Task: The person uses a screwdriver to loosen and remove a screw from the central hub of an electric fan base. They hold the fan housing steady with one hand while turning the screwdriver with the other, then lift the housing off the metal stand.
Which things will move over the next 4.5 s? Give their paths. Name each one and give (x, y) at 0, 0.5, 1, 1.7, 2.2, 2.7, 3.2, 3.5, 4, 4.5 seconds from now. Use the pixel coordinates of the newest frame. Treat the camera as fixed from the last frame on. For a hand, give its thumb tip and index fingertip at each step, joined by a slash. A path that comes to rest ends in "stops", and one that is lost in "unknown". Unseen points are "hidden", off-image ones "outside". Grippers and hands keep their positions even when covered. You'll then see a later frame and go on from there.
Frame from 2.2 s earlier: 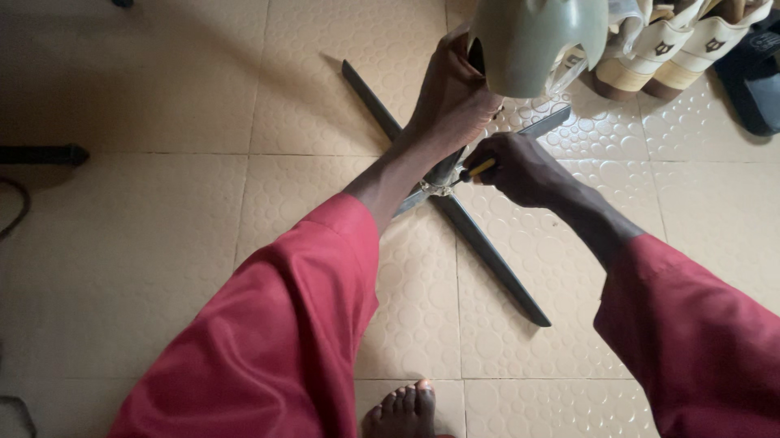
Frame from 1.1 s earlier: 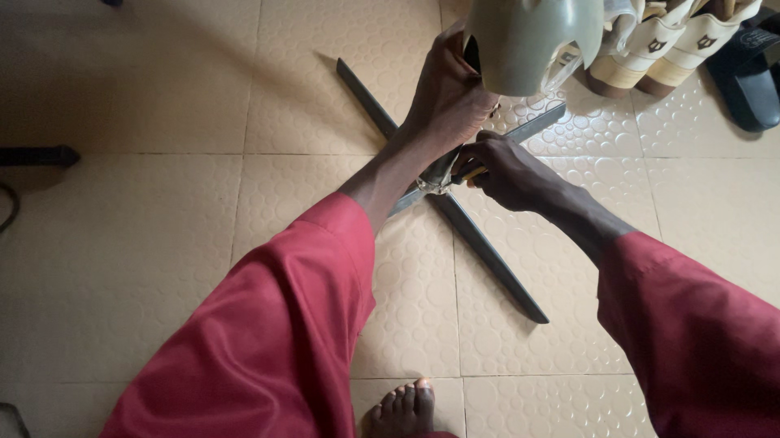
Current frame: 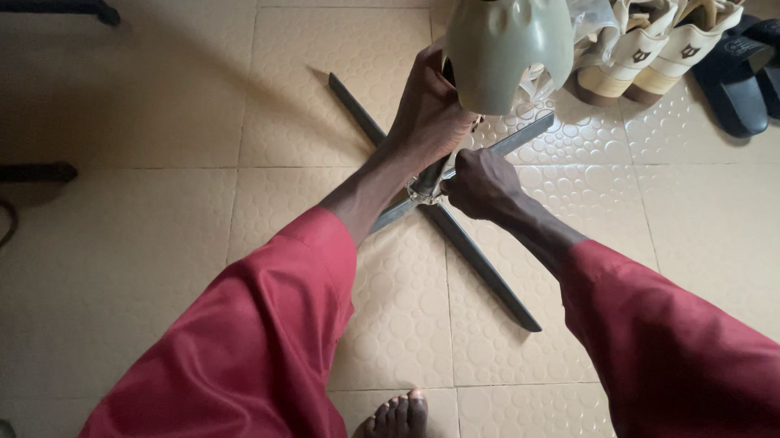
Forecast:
right hand: (449, 185)/(468, 185) (453, 190)/(462, 188) (452, 189)/(453, 193) (450, 192)/(461, 189) (457, 178)/(477, 172) (453, 201)/(446, 177) (451, 168)/(468, 180) (458, 179)/(463, 186) (464, 199)/(463, 188) (457, 179)/(459, 184)

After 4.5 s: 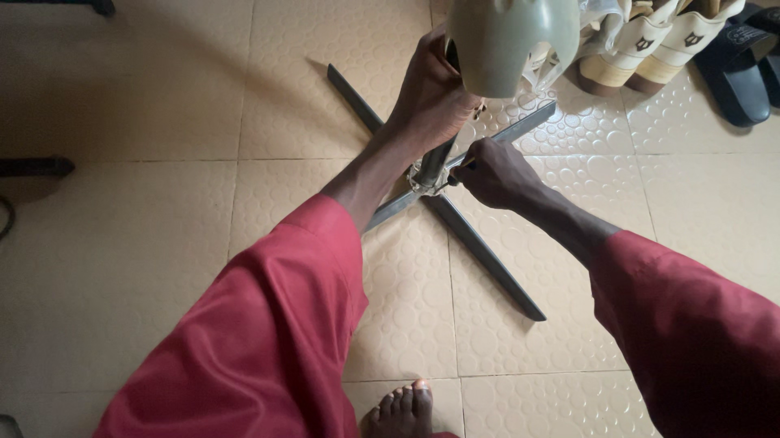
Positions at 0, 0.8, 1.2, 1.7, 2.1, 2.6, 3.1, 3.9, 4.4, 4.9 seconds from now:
left hand: (509, 69)/(490, 62) (511, 79)/(497, 64) (509, 67)/(489, 66) (511, 69)/(489, 69) (504, 68)/(487, 73) (506, 71)/(485, 73) (505, 70)/(493, 76) (506, 71)/(489, 82) (510, 78)/(497, 69) (512, 65)/(490, 77)
right hand: (458, 171)/(460, 176) (455, 178)/(453, 172) (436, 195)/(443, 175) (459, 181)/(469, 182) (454, 184)/(483, 192) (447, 169)/(464, 176) (457, 186)/(431, 176) (451, 177)/(470, 187) (463, 192)/(468, 194) (461, 180)/(469, 188)

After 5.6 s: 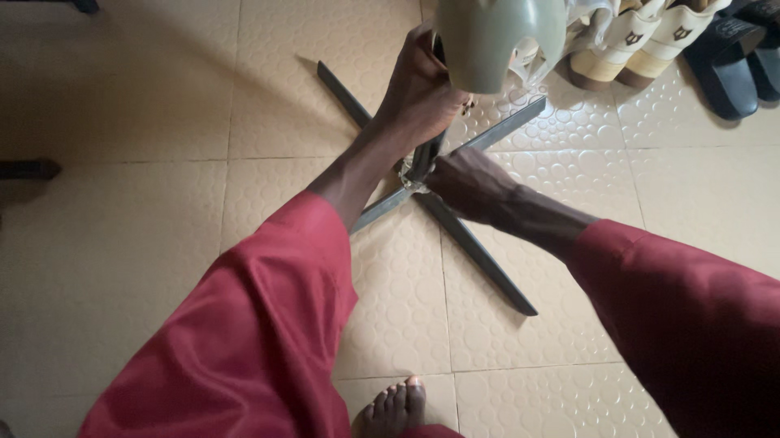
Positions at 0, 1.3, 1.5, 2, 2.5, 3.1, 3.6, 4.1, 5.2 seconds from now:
yellow and black screwdriver: (430, 178) (455, 177) (449, 175) (452, 171) (456, 166) (446, 205) (454, 198) (456, 179) (448, 176)
left hand: (499, 63)/(485, 60) (498, 59)/(473, 69) (498, 63)/(479, 80) (497, 61)/(477, 73) (492, 64)/(476, 83) (496, 60)/(472, 84) (496, 62)/(473, 84) (493, 59)/(471, 80) (493, 60)/(468, 79)
right hand: (445, 183)/(442, 186) (456, 177)/(468, 180) (447, 173)/(469, 160) (425, 185)/(430, 189) (454, 168)/(472, 176) (451, 216)/(464, 211) (456, 209)/(470, 206) (457, 181)/(469, 189) (449, 170)/(476, 175)

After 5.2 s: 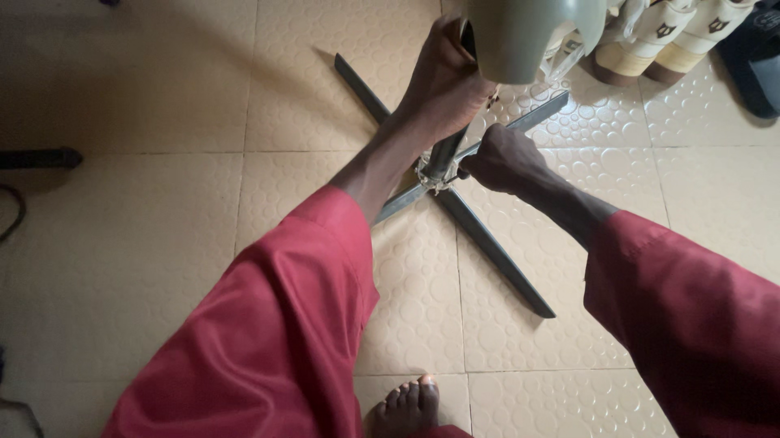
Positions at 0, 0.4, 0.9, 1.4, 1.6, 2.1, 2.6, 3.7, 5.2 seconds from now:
left hand: (520, 53)/(492, 73) (523, 61)/(491, 67) (526, 60)/(502, 67) (517, 65)/(510, 59) (522, 58)/(516, 59) (516, 51)/(503, 70) (514, 63)/(502, 60) (519, 58)/(513, 46) (522, 47)/(505, 61)
right hand: (466, 166)/(493, 172) (469, 163)/(486, 171) (466, 166)/(463, 160) (470, 173)/(473, 177) (477, 178)/(487, 179) (468, 165)/(483, 169) (477, 183)/(472, 172) (471, 179)/(477, 179) (472, 167)/(478, 164)

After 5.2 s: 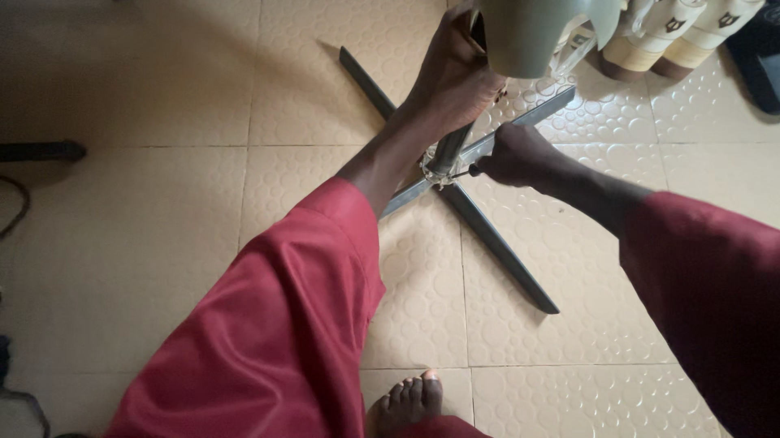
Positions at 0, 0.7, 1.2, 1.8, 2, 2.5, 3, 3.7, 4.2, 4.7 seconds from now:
yellow and black screwdriver: (475, 169) (456, 171) (469, 188) (468, 161) (466, 161) (465, 165) (465, 163) (461, 166) stops
left hand: (528, 44)/(509, 58) (525, 57)/(518, 53) (526, 51)/(512, 51) (528, 47)/(512, 59) (530, 44)/(507, 68) (531, 44)/(508, 59) (543, 39)/(510, 58) (525, 49)/(504, 59) stops
right hand: (473, 164)/(479, 162) (457, 177)/(464, 168) (471, 171)/(467, 168) (473, 147)/(478, 162) (471, 147)/(477, 163) (467, 151)/(475, 165) (467, 149)/(476, 166) (459, 160)/(472, 182) (479, 168)/(474, 156) (461, 166)/(478, 172)

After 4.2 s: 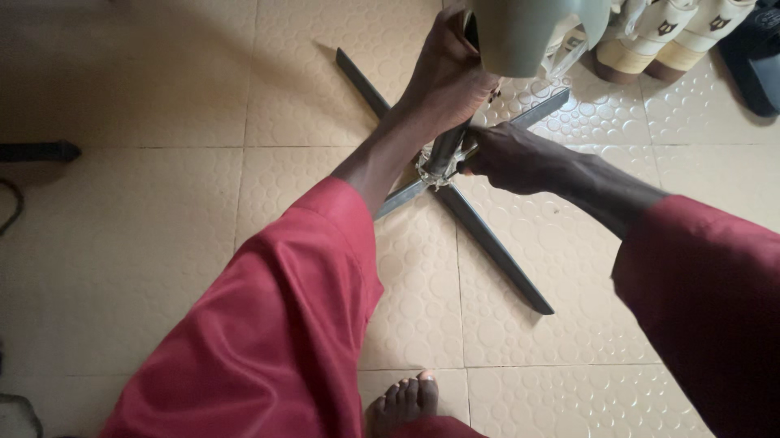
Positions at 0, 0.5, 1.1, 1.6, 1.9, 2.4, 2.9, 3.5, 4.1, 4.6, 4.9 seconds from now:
yellow and black screwdriver: (464, 165) (460, 168) (462, 168) (461, 169) (455, 168) (467, 171) (460, 169) (467, 169) (468, 171) (489, 160) (513, 182)
left hand: (518, 50)/(501, 61) (520, 48)/(503, 69) (519, 44)/(499, 58) (524, 44)/(502, 59) (516, 49)/(499, 73) (516, 51)/(496, 65) (523, 47)/(490, 79) (518, 49)/(501, 65) (517, 54)/(497, 67) (532, 50)/(523, 54) (537, 58)/(507, 56)
right hand: (479, 169)/(475, 156) (462, 167)/(478, 172) (463, 163)/(493, 179) (466, 166)/(470, 164) (476, 184)/(446, 166) (464, 169)/(480, 173) (463, 175)/(467, 179) (470, 167)/(474, 173) (465, 162)/(471, 168) (494, 160)/(508, 170) (517, 187)/(518, 200)

